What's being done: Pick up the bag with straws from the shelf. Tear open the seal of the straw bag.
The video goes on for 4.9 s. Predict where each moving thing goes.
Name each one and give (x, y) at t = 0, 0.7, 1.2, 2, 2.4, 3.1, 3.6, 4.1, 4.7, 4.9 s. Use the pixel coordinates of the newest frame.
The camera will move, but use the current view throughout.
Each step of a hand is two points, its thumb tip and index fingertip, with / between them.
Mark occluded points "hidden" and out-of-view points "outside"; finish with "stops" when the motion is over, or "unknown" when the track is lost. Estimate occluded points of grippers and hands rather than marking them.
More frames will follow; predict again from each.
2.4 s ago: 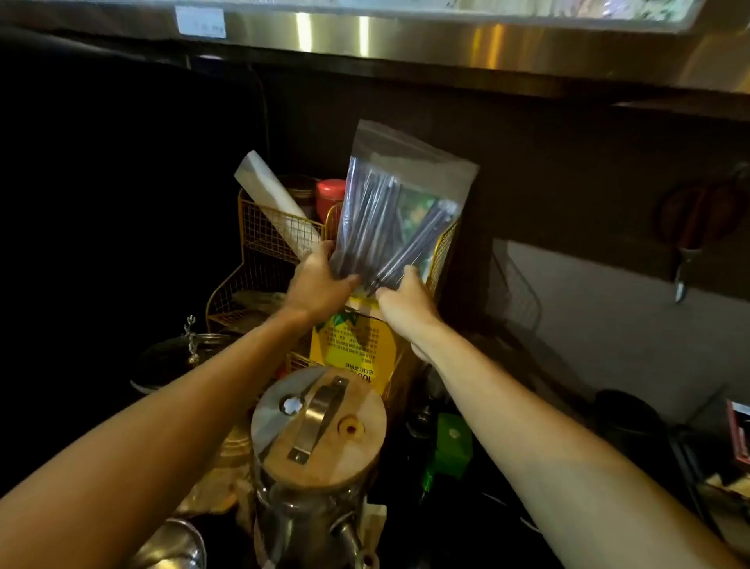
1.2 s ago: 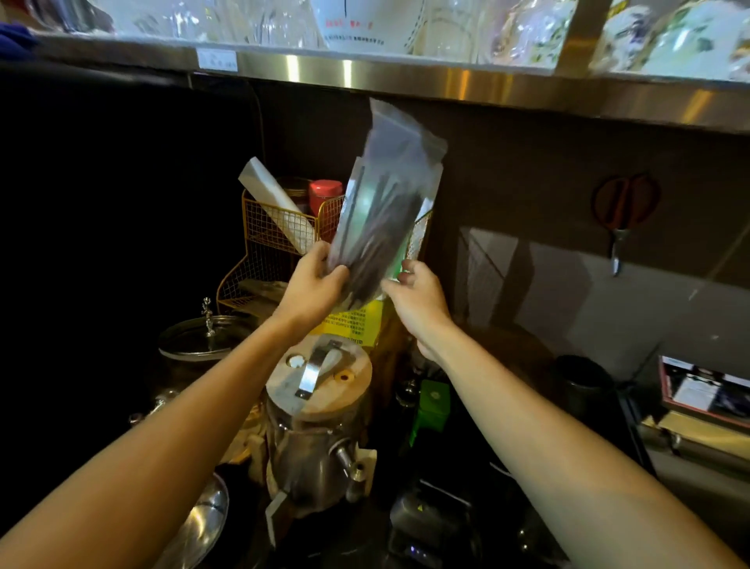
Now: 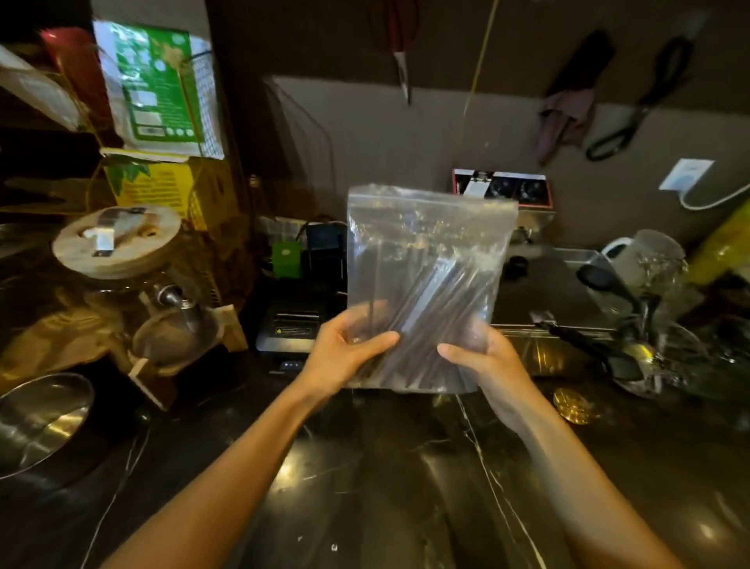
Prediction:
clear plastic zip bag: (425, 291) (429, 412) (431, 407) (451, 431) (448, 423) (446, 432) (445, 433) (447, 424) stops
bunch of wrapped brown straws: (431, 323) (429, 432) (439, 421) hidden hidden hidden hidden (450, 404) (454, 398) (455, 396)
left hand: (391, 339)/(387, 312) (407, 410)/(399, 380) (405, 364)/(415, 366) (439, 412)/(447, 407) (465, 407)/(463, 410) (458, 415)/(471, 394) (451, 410)/(457, 404) (429, 410)/(434, 411) (438, 402)/(441, 395) (429, 398)/(428, 398)
right hand: (438, 348)/(438, 316) (452, 432)/(453, 411) (481, 376)/(483, 363) (445, 384)/(443, 407) (461, 390)/(450, 408) (458, 393)/(454, 415) (454, 409)/(451, 428) (469, 421)/(470, 444) (463, 400)/(470, 426) (479, 399)/(490, 421)

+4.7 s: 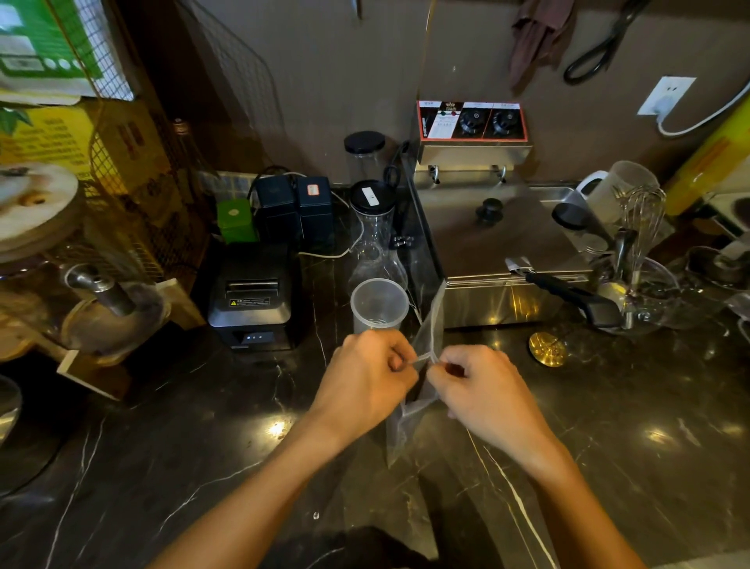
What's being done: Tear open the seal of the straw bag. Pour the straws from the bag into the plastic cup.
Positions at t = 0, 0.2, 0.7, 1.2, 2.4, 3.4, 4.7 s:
clear plastic zip bag: (417, 387) (422, 389) (418, 388) (417, 385) (449, 366) (437, 259) (419, 230)
bunch of wrapped brown straws: (425, 362) (426, 360) (425, 352) (424, 344) (446, 406) (472, 272) (436, 240)
left hand: (409, 367)/(411, 360) (399, 364)/(397, 365) (370, 346)/(363, 349) (357, 330)/(352, 337) (465, 283)/(458, 291) (339, 220)/(351, 227) (330, 272)/(341, 280)
right hand: (435, 363)/(444, 390) (452, 360)/(465, 383) (476, 352)/(487, 366) (488, 338)/(490, 355) (434, 468)/(433, 422) (518, 275)/(509, 286) (491, 179)/(492, 210)

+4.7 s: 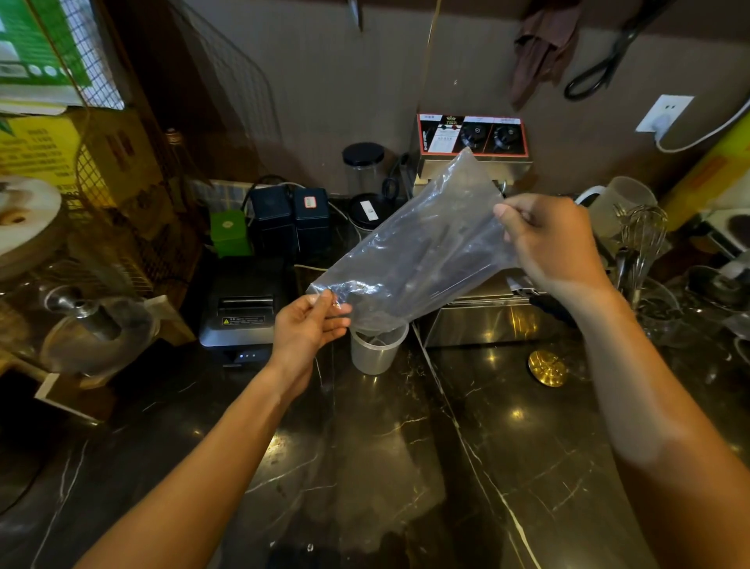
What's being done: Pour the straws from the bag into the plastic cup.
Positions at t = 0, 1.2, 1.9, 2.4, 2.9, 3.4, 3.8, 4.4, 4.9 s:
clear plastic zip bag: (422, 252) (391, 228) (385, 205) (418, 197) (414, 176) (396, 198) (411, 154) (406, 234) (397, 432)
bunch of wrapped brown straws: (439, 264) (414, 282) (381, 313) stops
left hand: (328, 293)/(340, 301) (319, 305)/(336, 313) (314, 297)/(334, 308) (329, 281)/(346, 291) (314, 272)/(333, 283) (315, 286)/(334, 297) (312, 259)/(333, 266) (304, 290)/(309, 283) (322, 394)/(304, 378)
right hand: (498, 203)/(498, 235) (440, 151)/(440, 163) (441, 137)/(441, 147) (490, 125)/(485, 138) (489, 106)/(485, 123) (453, 112)/(451, 128) (501, 44)/(495, 69) (508, 159)/(505, 190) (478, 395)/(478, 416)

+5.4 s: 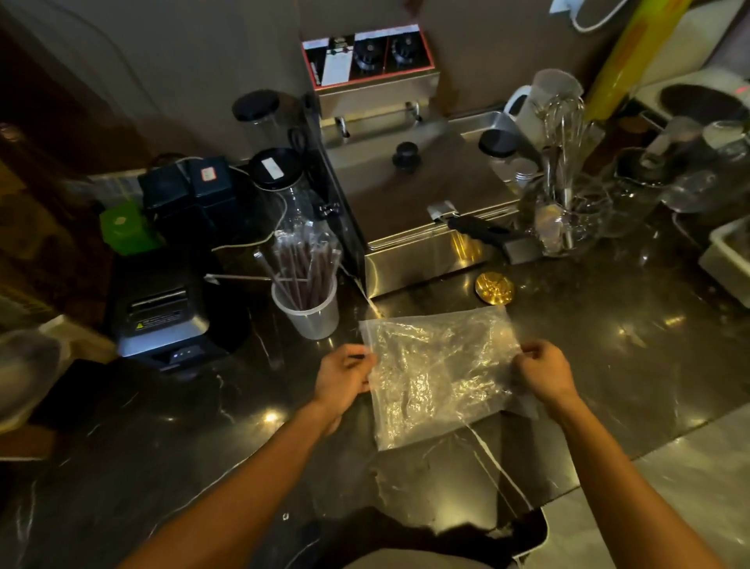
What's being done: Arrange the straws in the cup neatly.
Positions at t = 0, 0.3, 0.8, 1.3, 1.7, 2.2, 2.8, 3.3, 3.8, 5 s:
clear plastic zip bag: (443, 373) (456, 367) (465, 365) stops
bunch of wrapped brown straws: (305, 270) (305, 270) (305, 270) (302, 282) (310, 326) (303, 338) (298, 336) (307, 336) (303, 333) (309, 331)
translucent plastic cup: (309, 309) (309, 309) (304, 302) (302, 317) (319, 371) stops
left hand: (375, 359)/(376, 356) (400, 355)/(400, 350) (293, 303)/(284, 318) (285, 315)/(277, 318) (292, 364)/(285, 352) (276, 330)/(283, 334) (247, 296)/(254, 299) (301, 347)/(294, 347) (301, 360)/(293, 346) (303, 334)/(295, 313)
right hand: (523, 365)/(515, 358) (525, 355)/(532, 349) (364, 296)/(365, 298) (322, 293)/(311, 295) (339, 334)/(327, 340) (326, 338)/(317, 321) (318, 318)/(310, 306) (315, 344)/(304, 315) (308, 340)/(302, 326) (317, 330)/(319, 306)

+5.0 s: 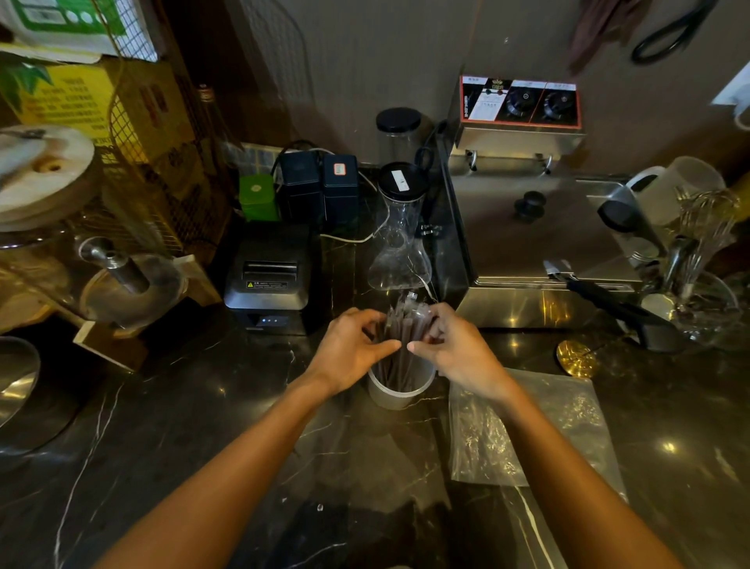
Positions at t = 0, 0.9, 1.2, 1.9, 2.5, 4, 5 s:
left hand: (395, 342)/(391, 320) (387, 331)/(390, 327) (392, 338)/(392, 331) (390, 341)/(383, 291) (390, 337)/(395, 332) (381, 347)/(384, 337) (378, 346)/(378, 347)
right hand: (408, 343)/(414, 321) (417, 340)/(418, 329) (413, 337)/(414, 331) (421, 335)/(421, 294) (414, 327)/(410, 323) (420, 346)/(420, 341) (421, 341)/(421, 350)

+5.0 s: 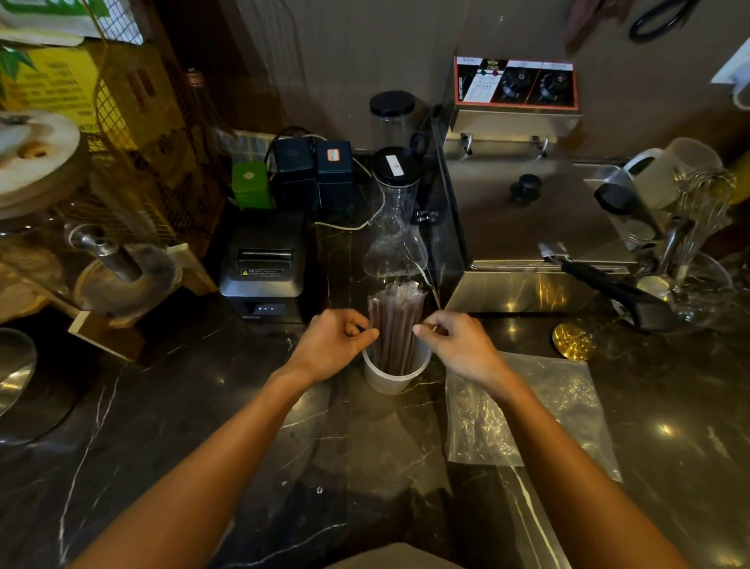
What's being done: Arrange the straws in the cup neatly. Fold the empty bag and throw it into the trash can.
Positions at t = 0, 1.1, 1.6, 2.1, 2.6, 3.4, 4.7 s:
clear plastic zip bag: (530, 411) (530, 411) (530, 411) (519, 409) (469, 348) (406, 373) (429, 387)
bunch of wrapped brown straws: (397, 328) (387, 242) stops
translucent plastic cup: (394, 366) (386, 276) (391, 282) stops
left hand: (374, 331)/(374, 332) (366, 256)/(370, 251) (437, 367)/(427, 365) (455, 406)/(457, 412) (387, 310)/(392, 314) (371, 350)/(367, 370) (393, 376)/(392, 368)
right hand: (417, 326)/(417, 334) (418, 261)/(418, 256) (448, 402)/(464, 384) (437, 476)/(453, 415) (478, 379)/(464, 389) (449, 395)/(441, 420) (483, 397)/(482, 395)

